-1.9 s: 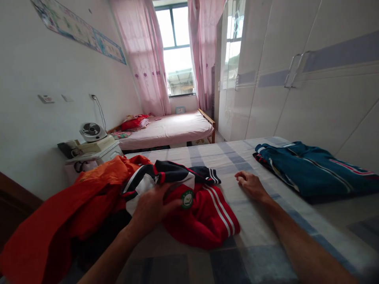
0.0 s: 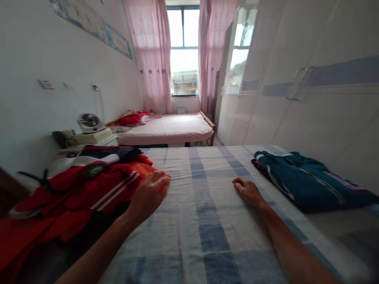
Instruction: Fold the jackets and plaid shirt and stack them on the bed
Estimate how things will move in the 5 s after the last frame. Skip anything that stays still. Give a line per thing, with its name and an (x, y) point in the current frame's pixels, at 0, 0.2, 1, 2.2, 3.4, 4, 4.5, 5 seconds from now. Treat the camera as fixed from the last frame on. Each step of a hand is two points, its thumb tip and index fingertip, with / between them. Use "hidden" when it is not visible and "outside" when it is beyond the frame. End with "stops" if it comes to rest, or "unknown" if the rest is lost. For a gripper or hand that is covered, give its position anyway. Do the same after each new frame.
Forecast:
teal varsity jacket: (308, 181) (308, 181) (303, 177) (209, 190) hidden (182, 195) (125, 110) (72, 173)
left hand: (165, 185)/(169, 178) (183, 193)/(185, 187) (182, 194)/(184, 187) (192, 209)/(189, 193) unknown
right hand: (237, 184)/(233, 184) (237, 184)/(232, 184) (313, 180)/(321, 181) (264, 171)/(263, 169) (256, 175)/(253, 173) (248, 179)/(245, 178) (244, 180)/(243, 180) (242, 181)/(240, 182)

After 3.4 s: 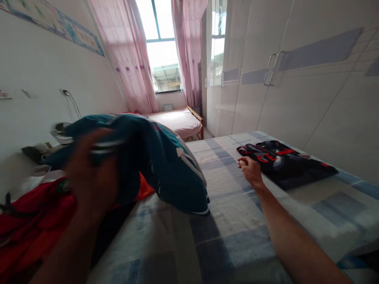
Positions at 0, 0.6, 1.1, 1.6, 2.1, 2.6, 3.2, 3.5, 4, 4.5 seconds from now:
teal varsity jacket: hidden (156, 196) (76, 115) (27, 195) (62, 181) stops
black jacket with red and gray print: (284, 163) (284, 163) (284, 163) (284, 163) (284, 163) (279, 160) (245, 142) (205, 181) (206, 185) (210, 183)
right hand: (240, 162)/(237, 161) (233, 166)/(231, 166) (230, 169)/(229, 169) (228, 170)/(227, 170) (229, 170)/(226, 170) (283, 160)/(288, 159) (242, 138)/(244, 139) (207, 171)/(205, 174) (263, 159)/(260, 156) (258, 160)/(255, 157)

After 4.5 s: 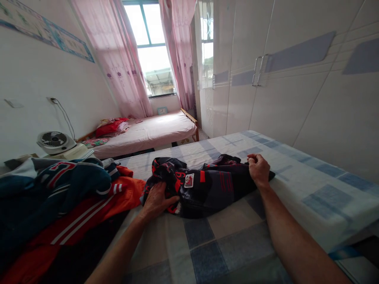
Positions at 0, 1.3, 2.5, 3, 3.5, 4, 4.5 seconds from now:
black jacket with red and gray print: (204, 185) (173, 194) (47, 199) (87, 185) stops
left hand: (177, 196)/(170, 183) (131, 174)/(131, 171) (60, 184)/(49, 186) (85, 222)/(84, 196) (149, 208)/(153, 197) (152, 165)/(148, 168) (153, 162)/(150, 162)
right hand: (250, 158)/(248, 156) (244, 160)/(240, 157) (234, 167)/(230, 165) (228, 170)/(224, 169) (246, 166)/(244, 162) (253, 152)/(255, 152) (255, 151)/(256, 153)

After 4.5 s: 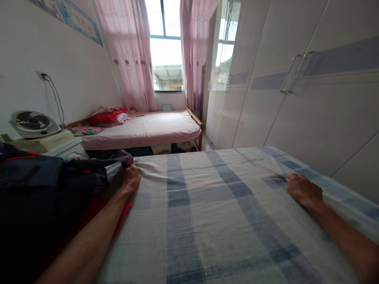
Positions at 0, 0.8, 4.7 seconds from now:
left hand: (142, 171)/(137, 170) (170, 186)/(168, 176) unknown
right hand: (286, 179)/(286, 183) (232, 161)/(235, 156) (233, 220)/(227, 205)

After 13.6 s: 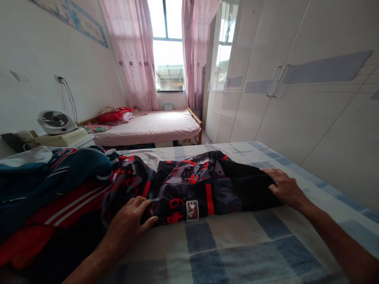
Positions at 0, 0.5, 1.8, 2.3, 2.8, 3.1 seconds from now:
black jacket with red and gray print: (195, 189) (199, 209) (202, 210) (201, 204) (200, 198) (191, 196)
left hand: (156, 214)/(154, 202) (139, 252)/(141, 249) (168, 174)/(168, 178) unknown
right hand: (271, 183)/(260, 169) (320, 210)/(311, 207) (252, 168)/(245, 162) (244, 160)/(245, 167) (207, 148)/(207, 149) (206, 129)/(207, 124)

